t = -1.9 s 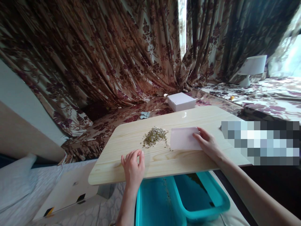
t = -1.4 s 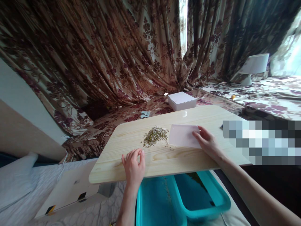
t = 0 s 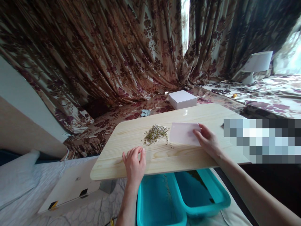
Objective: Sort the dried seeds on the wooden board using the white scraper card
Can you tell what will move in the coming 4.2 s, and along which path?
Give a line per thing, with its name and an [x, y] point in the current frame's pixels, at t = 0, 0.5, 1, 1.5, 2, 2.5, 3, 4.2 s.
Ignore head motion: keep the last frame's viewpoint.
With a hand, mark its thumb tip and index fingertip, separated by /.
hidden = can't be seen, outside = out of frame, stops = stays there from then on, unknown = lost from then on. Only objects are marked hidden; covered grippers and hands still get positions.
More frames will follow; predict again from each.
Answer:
white scraper card: [185, 134] [183, 134] [182, 133] [182, 132] [182, 133] [179, 133] [178, 133] [182, 133]
right hand: [192, 129]/[192, 127] [190, 130]/[190, 127] [187, 128]/[187, 125] [188, 128]/[187, 125] [187, 128]/[187, 126] [184, 128]/[182, 124] [182, 127]/[182, 125] [188, 128]/[188, 126]

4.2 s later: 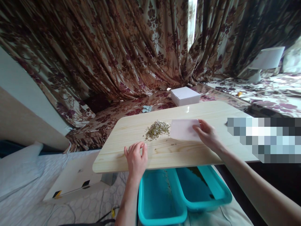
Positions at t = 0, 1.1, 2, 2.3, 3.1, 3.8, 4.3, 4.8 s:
white scraper card: [185, 130] [179, 129] [139, 148] [139, 148] [135, 150] [157, 148] [170, 156] [187, 135]
left hand: [144, 145]/[145, 144] [138, 144]/[143, 143] [109, 153]/[121, 145] [111, 152]/[123, 145] [104, 154]/[116, 148] [118, 147]/[128, 144] [123, 144]/[132, 142] [127, 143]/[135, 142]
right hand: [191, 125]/[192, 123] [185, 124]/[187, 125] [144, 137]/[143, 135] [144, 137]/[143, 136] [141, 138]/[139, 137] [161, 137]/[158, 136] [176, 142]/[176, 141] [194, 129]/[196, 131]

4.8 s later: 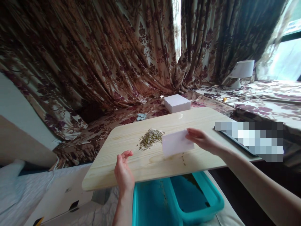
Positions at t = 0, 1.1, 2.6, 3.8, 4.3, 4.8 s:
left hand: [119, 155]/[128, 152] [130, 153]/[136, 155] stops
right hand: [183, 136]/[186, 137] [188, 132]/[190, 134] [182, 132]/[183, 133] stops

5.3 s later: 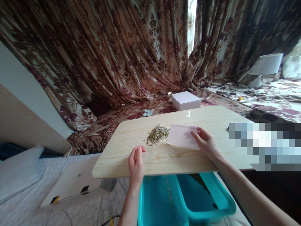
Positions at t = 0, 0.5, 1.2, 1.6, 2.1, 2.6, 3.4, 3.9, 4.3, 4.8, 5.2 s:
white scraper card: [184, 137] [184, 136] [181, 134] [181, 134] [182, 133] [179, 134] [181, 133] [180, 133] [179, 132] [177, 133] [175, 131]
right hand: [190, 130]/[190, 130] [190, 130]/[190, 130] [186, 128]/[187, 127] [187, 127]/[187, 127] [187, 126]/[187, 127] [185, 127]/[185, 127] [186, 127]/[188, 127] [185, 126]/[185, 126] [184, 126]/[185, 126] [182, 126]/[183, 127] [179, 125]/[180, 125]

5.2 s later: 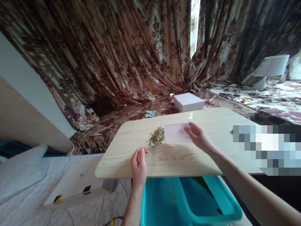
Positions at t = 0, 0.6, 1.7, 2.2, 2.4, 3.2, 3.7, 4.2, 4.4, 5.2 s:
white scraper card: [178, 133] [180, 134] [180, 135] [179, 136] [180, 137] [175, 136] [184, 138] [181, 136] [179, 139] [159, 146]
left hand: [143, 148]/[147, 150] [142, 148]/[147, 150] [142, 148]/[147, 149] [142, 148]/[147, 149] [142, 148]/[147, 149] [142, 148]/[147, 150] [143, 148]/[147, 149] [142, 148]/[147, 149] [143, 148]/[147, 149] [127, 151]/[139, 148]
right hand: [183, 127]/[184, 127] [185, 128]/[185, 128] [186, 129]/[187, 129] [184, 129]/[186, 130] [185, 130]/[186, 132] [181, 130]/[183, 132] [189, 131]/[192, 134] [186, 130]/[188, 132] [185, 132]/[187, 135] [164, 137]/[163, 136]

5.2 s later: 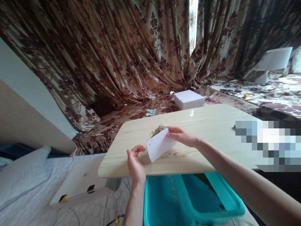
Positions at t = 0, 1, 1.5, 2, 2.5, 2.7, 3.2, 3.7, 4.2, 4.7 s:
white scraper card: [160, 144] [154, 154] [157, 156] [170, 161] [191, 176] [197, 184] [193, 131] [196, 133] [195, 141] [189, 158]
left hand: [128, 150]/[141, 146] [130, 148]/[141, 146] [131, 149]/[142, 148] [133, 149]/[142, 148] [133, 148]/[142, 147] [133, 149]/[143, 147] [140, 147]/[146, 148] stops
right hand: [165, 135]/[164, 134] [158, 143]/[155, 138] [162, 144]/[158, 140] [175, 147]/[169, 142] [194, 155]/[186, 152] [202, 161]/[193, 155] [201, 127]/[203, 128] [203, 130]/[204, 130] [204, 137]/[205, 138] [196, 152]/[197, 152]

